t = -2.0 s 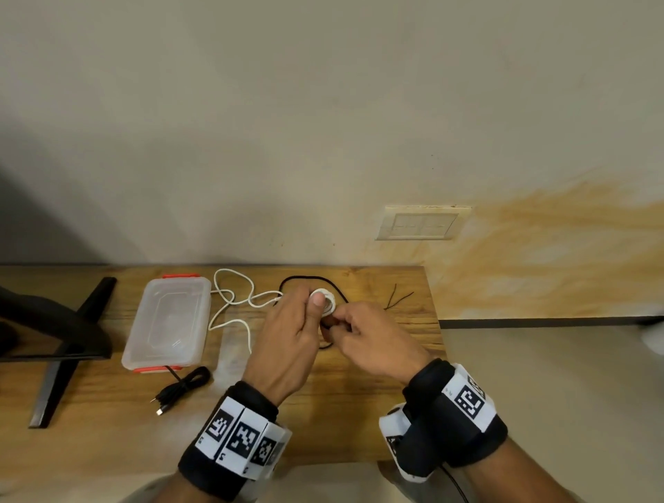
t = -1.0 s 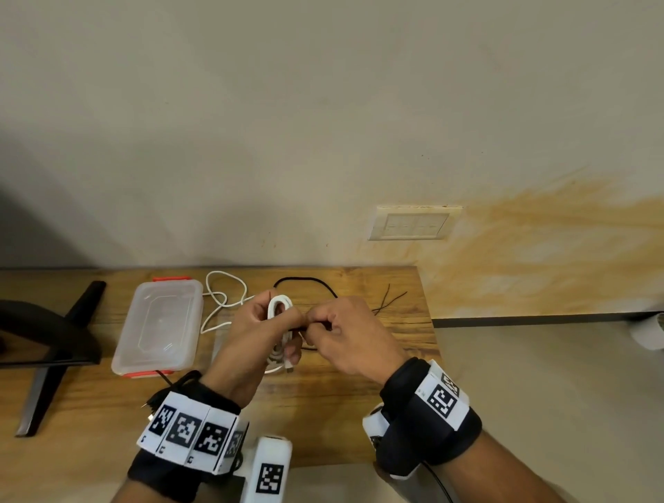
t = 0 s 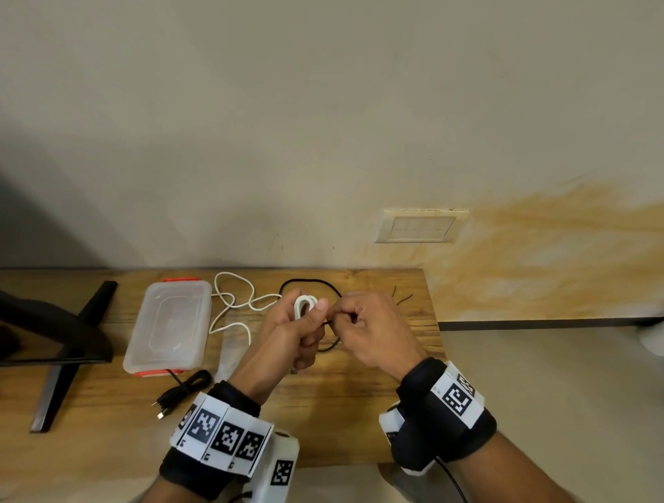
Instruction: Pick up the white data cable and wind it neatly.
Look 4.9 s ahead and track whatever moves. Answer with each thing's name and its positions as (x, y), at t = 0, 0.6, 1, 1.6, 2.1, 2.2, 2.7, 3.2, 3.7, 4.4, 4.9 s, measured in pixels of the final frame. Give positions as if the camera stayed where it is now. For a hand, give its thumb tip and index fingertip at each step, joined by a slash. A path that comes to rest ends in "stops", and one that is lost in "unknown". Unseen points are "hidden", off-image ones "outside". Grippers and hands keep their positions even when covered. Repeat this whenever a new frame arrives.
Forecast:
white data cable: (305, 309) (300, 308) (302, 309) (307, 303) (302, 308) (303, 309) (269, 316) (221, 389) (209, 386) (190, 381) (190, 381)
short black cable: (316, 281) (316, 281) (316, 281) (316, 281) (316, 281) (316, 281) (316, 281) (316, 281) (320, 282) (306, 270) (306, 245)
black twist tie: (329, 322) (326, 323) (332, 325) hidden hidden hidden hidden (202, 440) hidden hidden hidden
left hand: (326, 301)/(317, 321) (320, 294)/(302, 315) (323, 310)/(312, 313) (309, 297)/(310, 291) (311, 309)/(303, 297) (310, 312)/(304, 300) (275, 329)/(274, 313) (215, 383)/(228, 369) (240, 354)/(255, 337) (302, 283)/(313, 279) (304, 252)/(320, 233)
right hand: (337, 314)/(325, 329) (337, 317)/(327, 335) (340, 323)/(342, 346) (316, 304)/(318, 338) (325, 301)/(314, 325) (322, 304)/(312, 326) (301, 323)/(292, 350) (306, 322)/(308, 331) (321, 349)/(317, 350) (329, 271)/(308, 267) (316, 254)/(300, 241)

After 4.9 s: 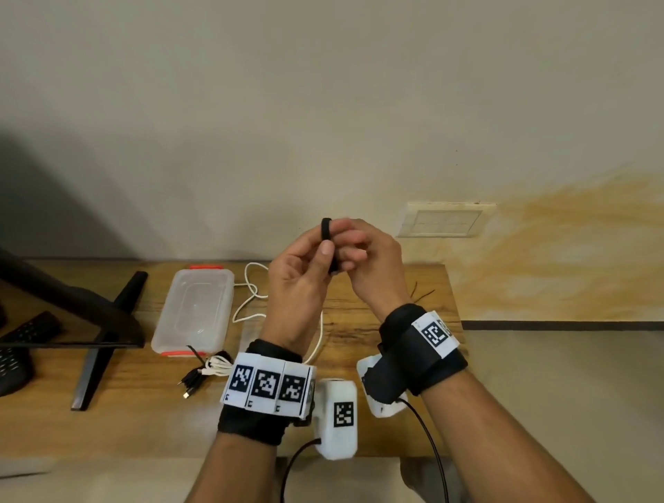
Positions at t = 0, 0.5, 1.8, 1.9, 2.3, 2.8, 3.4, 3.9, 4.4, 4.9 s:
short black cable: (328, 236) (328, 222) (355, 281) (356, 279) (348, 260) (340, 264) (307, 262) (346, 264) (342, 278) (342, 303)
left hand: (328, 241)/(344, 222) (317, 231)/(347, 218) (353, 287)/(360, 302) (351, 286)/(358, 306) (344, 262)/(360, 272) (334, 252)/(358, 260) (304, 239)/(321, 228) (339, 264)/(353, 276) (336, 277)/(343, 293) (343, 277)/(341, 285)
right hand: (338, 245)/(323, 231) (361, 218)/(348, 211) (386, 282)/(357, 269) (385, 278)/(356, 268) (361, 264)/(337, 254) (353, 257)/(336, 241) (323, 292)/(302, 288) (348, 273)/(345, 265) (346, 279)/(335, 267) (348, 283)/(344, 273)

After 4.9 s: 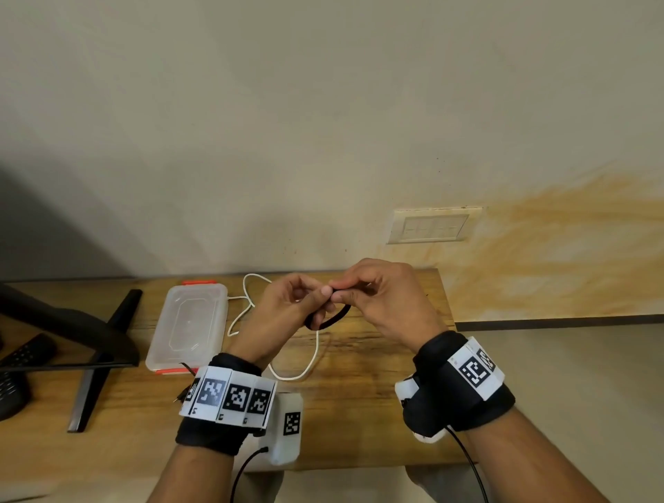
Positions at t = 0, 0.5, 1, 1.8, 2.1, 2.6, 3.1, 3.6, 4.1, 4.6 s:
short black cable: (331, 314) (335, 291) (335, 291) (331, 288) (329, 290) (339, 286) (324, 282) (318, 279) (336, 275) (332, 278)
black twist tie: (397, 316) (397, 316) (397, 316) (397, 316) (397, 316) (397, 316) (397, 316) (378, 325) (354, 314) (350, 318)
left hand: (329, 289)/(329, 296) (322, 291)/(327, 278) (329, 297)/(326, 280) (313, 280)/(324, 274) (343, 306)/(341, 267) (337, 292)/(339, 282) (322, 289)/(326, 284) (314, 286)/(320, 280) (332, 292)/(322, 292) (325, 291)/(322, 282)
right hand: (335, 294)/(331, 284) (343, 279)/(342, 269) (345, 274)/(345, 266) (350, 282)/(347, 269) (351, 282)/(348, 271) (361, 271)/(357, 263) (412, 307)/(404, 305) (391, 311)/(388, 311) (354, 283)/(356, 279) (340, 293)/(334, 280)

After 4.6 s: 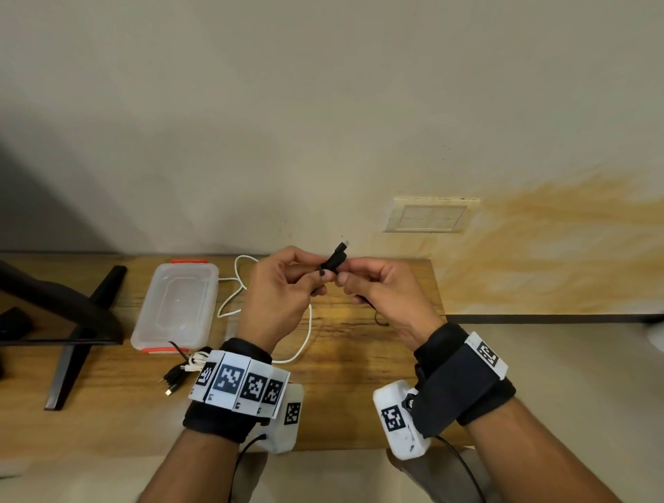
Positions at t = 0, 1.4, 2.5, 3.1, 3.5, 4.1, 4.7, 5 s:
short black cable: (332, 260) (312, 257) (308, 254) (322, 261) (314, 279) (303, 285) stops
black twist tie: (359, 297) (309, 272) (308, 272) (314, 266) (321, 273) (315, 293) (314, 302) (314, 304)
left hand: (325, 274)/(322, 265) (307, 266)/(310, 258) (302, 262)/(306, 257) (312, 272)/(321, 267) (316, 283)/(330, 286) (315, 284)/(327, 284) (310, 287)/(320, 287) (310, 288)/(320, 290)
right hand: (339, 276)/(334, 263) (315, 290)/(309, 271) (315, 284)/(316, 273) (320, 279)/(323, 265) (321, 284)/(325, 271) (324, 297)/(325, 299) (329, 302)/(324, 302) (328, 307)/(324, 306)

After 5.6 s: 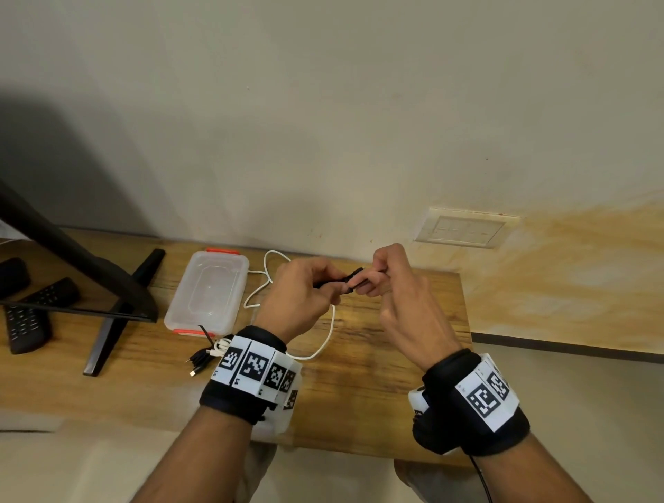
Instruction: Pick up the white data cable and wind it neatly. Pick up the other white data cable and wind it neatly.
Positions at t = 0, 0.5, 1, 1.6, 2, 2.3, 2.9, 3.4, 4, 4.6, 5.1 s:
white data cable: (266, 282) (266, 282) (266, 282) (266, 282) (266, 282) (266, 282) (266, 282) (297, 302) (324, 298) (397, 293) (349, 297)
short black cable: (334, 281) (335, 287) (335, 295) (333, 277) (249, 365) (231, 378) (210, 384) stops
black twist tie: (353, 276) (362, 280) (359, 291) (322, 253) (243, 344) (234, 369) hidden hidden hidden hidden hidden
left hand: (345, 284)/(345, 284) (350, 297)/(348, 292) (348, 303)/(347, 311) (325, 279)/(322, 279) (242, 353)/(242, 338) (230, 360)/(231, 353) (262, 284)/(256, 280) (285, 283)/(282, 277) (303, 265)/(312, 276) (339, 247)/(355, 263) (315, 259)/(324, 224)
right hand: (393, 296)/(373, 273) (382, 268)/(377, 262) (367, 280)/(355, 272) (376, 244)/(382, 242) (371, 259)/(375, 254) (363, 265)/(367, 259) (331, 304)/(332, 298) (327, 302)/(326, 294) (337, 320)/(326, 320) (351, 260)/(342, 254) (330, 298)/(321, 298)

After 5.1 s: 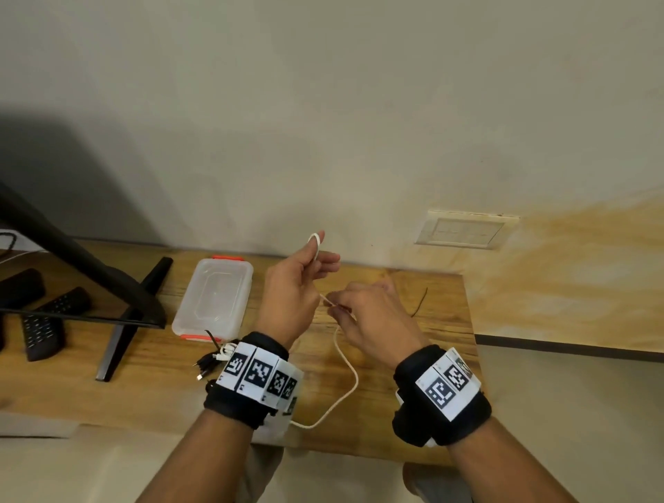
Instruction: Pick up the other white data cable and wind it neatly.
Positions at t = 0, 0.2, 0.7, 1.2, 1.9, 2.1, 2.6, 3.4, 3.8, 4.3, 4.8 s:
white data cable: (328, 303) (337, 291) (343, 280) (351, 295) (328, 261) (326, 259) (316, 274) (311, 274) (332, 278) (326, 268) (313, 261)
left hand: (314, 266)/(322, 231) (320, 270)/(337, 247) (341, 282)/(353, 292) (346, 300)/(363, 288) (332, 257)/(342, 237) (328, 260)/(343, 246) (316, 263)/(331, 253) (313, 261)/(321, 249) (333, 270)/(353, 272) (328, 269)/(348, 261) (317, 269)/(327, 247)
right hand: (329, 304)/(321, 304) (336, 293)/(329, 291) (357, 273)/(351, 269) (368, 275)/(355, 270) (332, 309)/(324, 315) (338, 309)/(332, 311) (350, 275)/(338, 268) (328, 281)/(321, 282) (352, 261)/(352, 258) (340, 272)/(326, 265) (318, 316)/(312, 324)

